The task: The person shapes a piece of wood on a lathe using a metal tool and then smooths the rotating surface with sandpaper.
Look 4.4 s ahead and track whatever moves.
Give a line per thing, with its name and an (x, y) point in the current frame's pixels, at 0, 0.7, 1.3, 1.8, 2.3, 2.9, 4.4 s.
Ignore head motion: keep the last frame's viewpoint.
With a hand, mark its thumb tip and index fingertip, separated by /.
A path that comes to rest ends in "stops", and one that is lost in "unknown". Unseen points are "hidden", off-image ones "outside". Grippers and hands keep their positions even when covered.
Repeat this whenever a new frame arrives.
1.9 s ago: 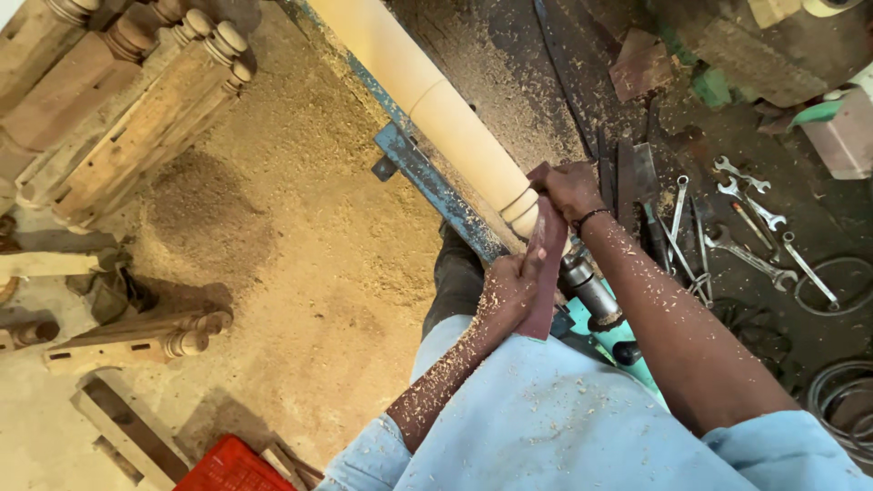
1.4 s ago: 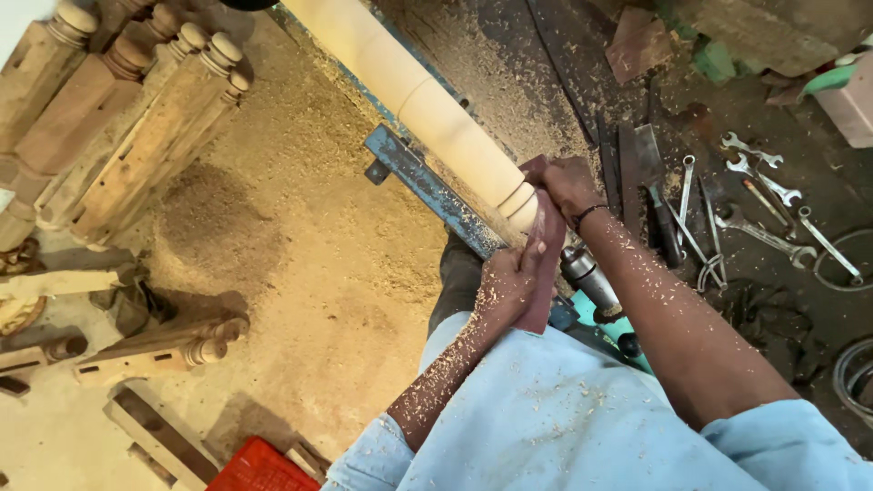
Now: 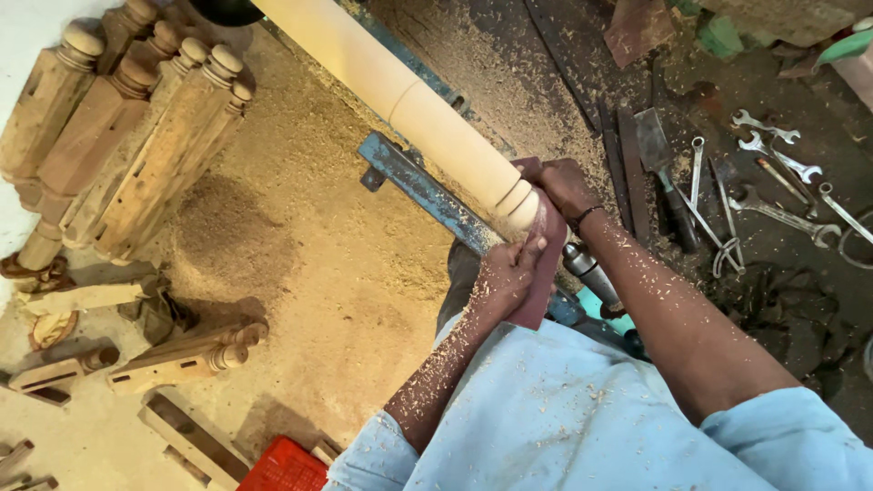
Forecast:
maroon sandpaper strip: (550, 243) (550, 241) (549, 237) (533, 249) (543, 237) (543, 240) (531, 242)
left hand: (543, 238)/(538, 261) (546, 235)/(548, 258) (544, 235)/(547, 257) (523, 252)/(515, 290) (534, 241)/(514, 280) (538, 246)/(519, 270) (522, 244)/(519, 270)
right hand: (527, 173)/(529, 181) (527, 174)/(529, 182) (540, 156)/(542, 167) (528, 170)/(535, 169) (528, 170)/(534, 175) (539, 169)/(535, 170) (519, 172)/(522, 176)

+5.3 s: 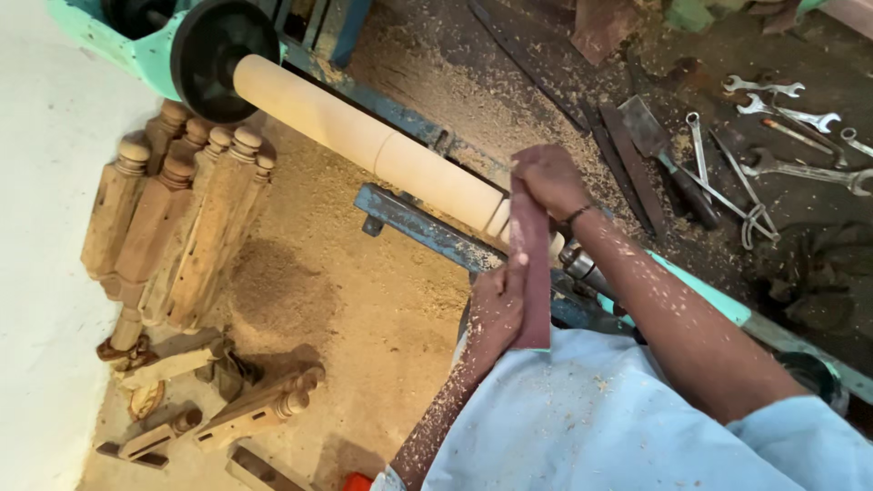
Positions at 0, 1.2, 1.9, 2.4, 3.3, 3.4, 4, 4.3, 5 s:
left hand: (518, 260)/(518, 299) (522, 255)/(527, 281) (524, 249)/(526, 276) (533, 252)/(524, 276) (530, 238)/(542, 259) (532, 239)/(536, 267) (538, 232)/(541, 259) (542, 233)/(542, 250) (544, 230)/(543, 245)
right hand: (520, 170)/(514, 174) (513, 190)/(515, 193) (515, 188)/(510, 190) (533, 178)/(524, 176) (516, 179)/(528, 180) (518, 180)/(526, 180) (520, 184)/(517, 185) stops

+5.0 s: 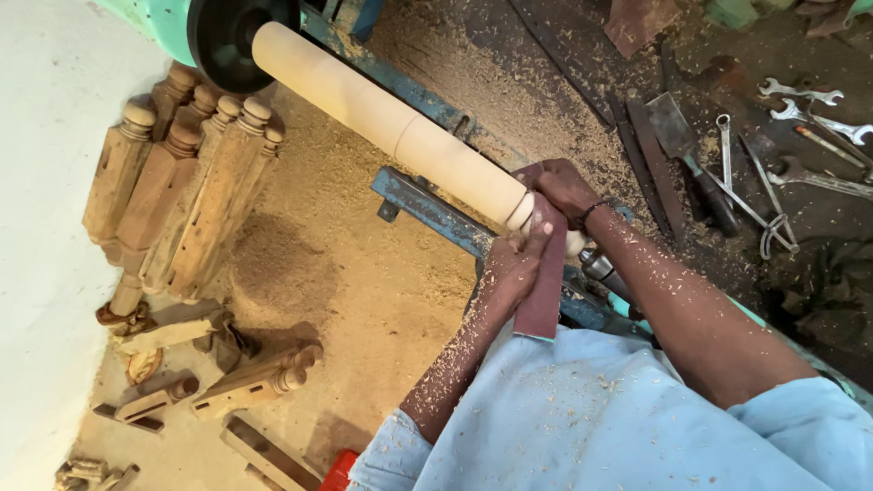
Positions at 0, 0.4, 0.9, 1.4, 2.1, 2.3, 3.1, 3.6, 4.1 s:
left hand: (548, 227)/(545, 242) (550, 226)/(549, 247) (552, 224)/(548, 240) (538, 245)/(546, 271) (541, 242)/(538, 269) (543, 240)/(539, 270) (554, 236)/(545, 264) (550, 242)/(538, 283) (541, 247)/(542, 275)
right hand: (526, 176)/(523, 183) (523, 181)/(520, 184) (523, 177)/(524, 183) (525, 166)/(539, 173) (525, 177)/(532, 179) (525, 178)/(537, 184) (524, 174)/(531, 181) (539, 167)/(537, 178) (529, 174)/(530, 171)

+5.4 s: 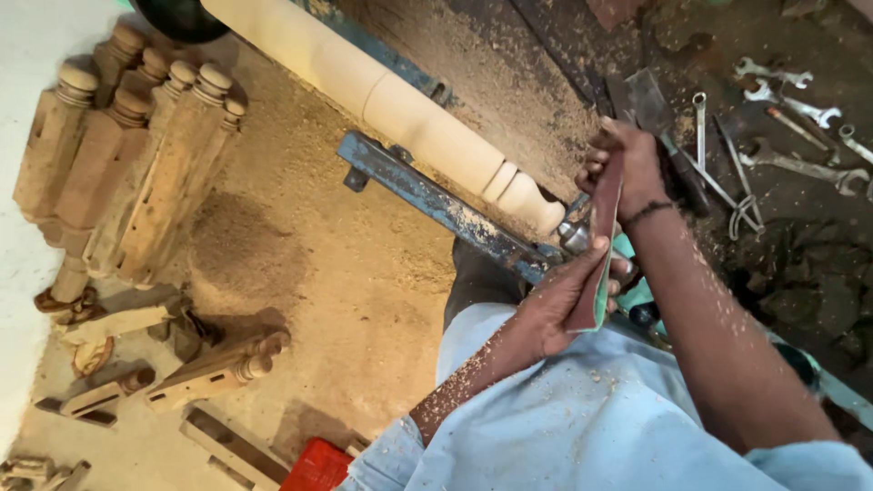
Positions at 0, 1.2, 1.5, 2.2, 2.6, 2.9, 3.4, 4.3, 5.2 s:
maroon sandpaper strip: (603, 232) (569, 231) (594, 218) (564, 237) (565, 236) (554, 233) (608, 231) (547, 258) (534, 207)
left hand: (594, 246)/(610, 243) (556, 231)/(566, 258) (577, 248)/(612, 296) (550, 245)/(559, 275) (550, 240)/(561, 266) (543, 235)/(555, 263) (600, 293)/(620, 304) (538, 285)/(530, 319) (530, 256)/(514, 286)
right hand: (605, 113)/(594, 136) (544, 133)/(562, 154) (582, 98)/(583, 129) (542, 132)/(564, 146) (519, 152)/(537, 153) (511, 146)/(526, 154) (613, 195)/(656, 134) (539, 270)/(553, 247) (545, 145)/(554, 147)

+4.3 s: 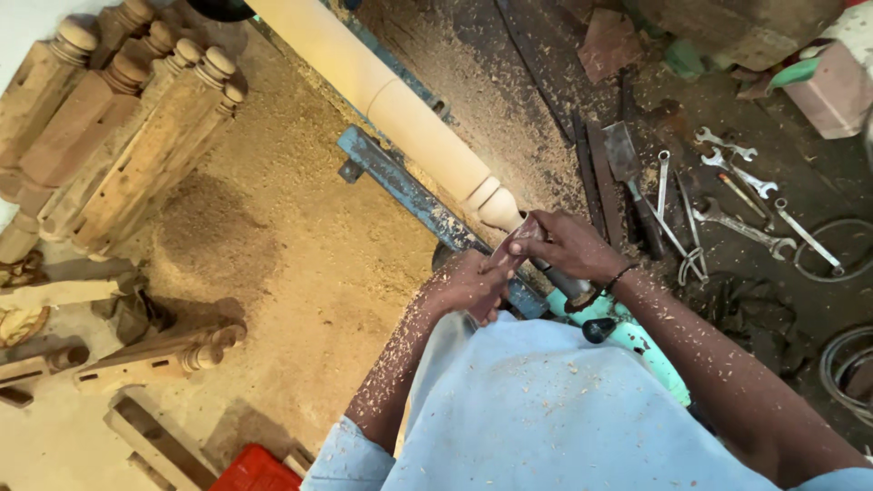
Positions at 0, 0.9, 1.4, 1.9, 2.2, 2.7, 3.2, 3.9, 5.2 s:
maroon sandpaper strip: (521, 240) (515, 194) (511, 199) (517, 211) (508, 205) (508, 210) (501, 197) (505, 204) (506, 209)
left hand: (510, 264)/(498, 297) (507, 233)/(488, 261) (507, 227)/(492, 255) (517, 233)/(497, 248) (511, 220)/(497, 225) (511, 228)/(492, 236) (504, 216)/(490, 241) (512, 222)/(498, 228) (513, 226)/(493, 235)
right hand: (513, 246)/(527, 233) (532, 141)/(538, 151) (499, 146)/(528, 158) (503, 161)/(536, 166) (499, 144)/(533, 153) (495, 155)/(530, 164) (499, 137)/(529, 151) (499, 148)/(531, 161) (497, 150)/(523, 170)

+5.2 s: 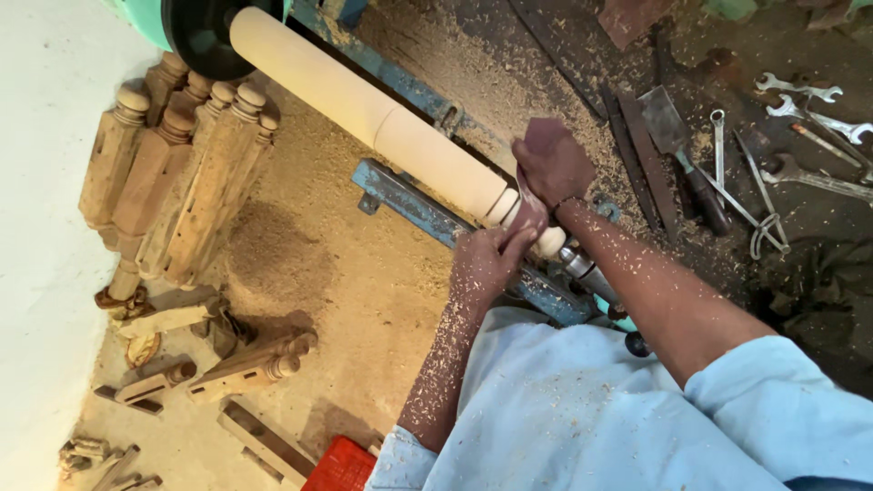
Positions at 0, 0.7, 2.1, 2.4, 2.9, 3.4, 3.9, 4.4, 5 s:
maroon sandpaper strip: (529, 207) (521, 196) (518, 197) (524, 199) (531, 209) (564, 199) (576, 227) (569, 223) (576, 221)
left hand: (535, 230)/(516, 240) (524, 226)/(512, 250) (521, 226)/(516, 247) (528, 226)/(513, 246) (534, 231)/(517, 238) (548, 247)/(540, 268) (555, 255)/(571, 279) (544, 252)/(555, 263) (552, 241)/(566, 248)
right hand: (512, 144)/(546, 158) (511, 131)/(541, 142) (507, 133)/(540, 140) (509, 137)/(545, 145) (516, 148)/(547, 165) (573, 141)/(576, 141) (597, 125)/(593, 137) (579, 144)/(565, 155) (580, 136)/(568, 146)

